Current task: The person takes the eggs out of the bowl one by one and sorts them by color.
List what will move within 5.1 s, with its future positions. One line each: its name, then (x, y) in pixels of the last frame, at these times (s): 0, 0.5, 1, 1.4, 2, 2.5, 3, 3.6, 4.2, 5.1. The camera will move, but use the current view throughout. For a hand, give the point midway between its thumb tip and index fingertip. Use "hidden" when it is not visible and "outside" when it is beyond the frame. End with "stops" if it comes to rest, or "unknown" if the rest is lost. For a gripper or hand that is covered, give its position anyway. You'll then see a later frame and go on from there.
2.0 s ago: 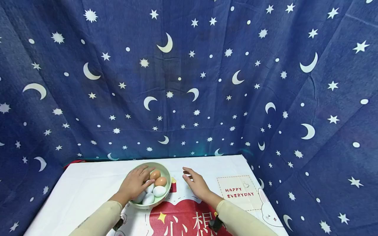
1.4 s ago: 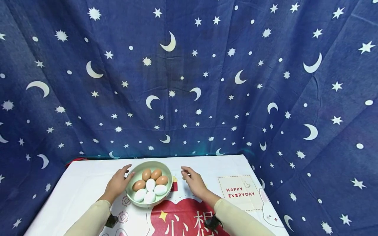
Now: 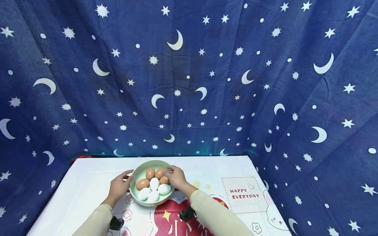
brown egg: (159, 174) (159, 174) (159, 174) (159, 174) (159, 174) (159, 174) (159, 172) (160, 176) (164, 174) (174, 170)
right hand: (165, 170) (163, 174) (162, 177) (161, 179) (160, 180) (160, 181) (161, 181) (159, 178) (164, 176) (172, 170)

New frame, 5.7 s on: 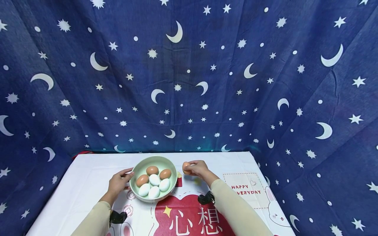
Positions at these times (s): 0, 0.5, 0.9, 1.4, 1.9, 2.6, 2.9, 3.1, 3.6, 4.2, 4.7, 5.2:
brown egg: (187, 168) (198, 171) stops
right hand: (186, 168) (198, 170) (199, 174) (200, 173) (200, 172) (201, 173) (201, 173) (201, 173) (203, 171) (200, 162) (177, 161) (164, 166)

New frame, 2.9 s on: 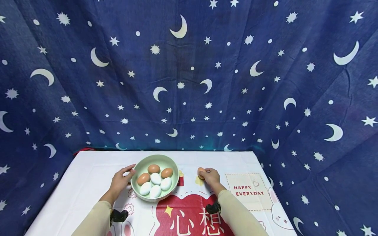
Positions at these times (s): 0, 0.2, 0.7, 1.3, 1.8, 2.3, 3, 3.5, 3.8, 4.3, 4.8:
right hand: (203, 173) (204, 172) (205, 171) (203, 162) (179, 161) (166, 166) (164, 169) (163, 171) stops

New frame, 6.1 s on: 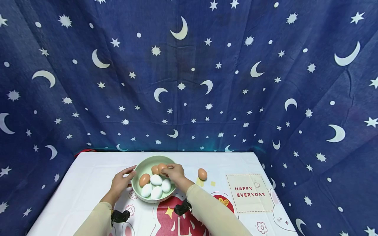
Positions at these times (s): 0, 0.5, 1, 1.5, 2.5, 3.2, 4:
brown egg: (163, 169) (166, 168) (171, 167) (179, 166) (209, 161) (214, 166) (213, 171)
right hand: (163, 169) (167, 169) (171, 168) (180, 166) (209, 162) (216, 167) (216, 171)

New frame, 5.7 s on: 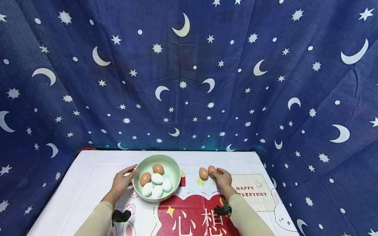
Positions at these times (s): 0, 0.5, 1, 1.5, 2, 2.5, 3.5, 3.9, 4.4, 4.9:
right hand: (216, 171) (217, 169) (218, 164) (200, 155) (175, 156) (162, 162) (159, 166) stops

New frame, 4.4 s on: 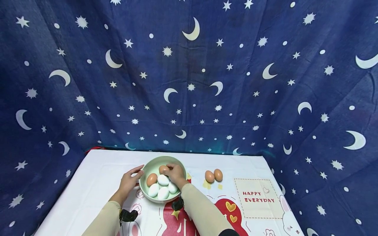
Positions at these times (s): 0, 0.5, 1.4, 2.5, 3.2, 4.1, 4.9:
brown egg: (164, 170) (164, 170) (165, 169) (164, 166) (172, 169) (187, 176) (212, 170)
right hand: (165, 169) (165, 170) (165, 170) (165, 167) (174, 170) (188, 177) (214, 171)

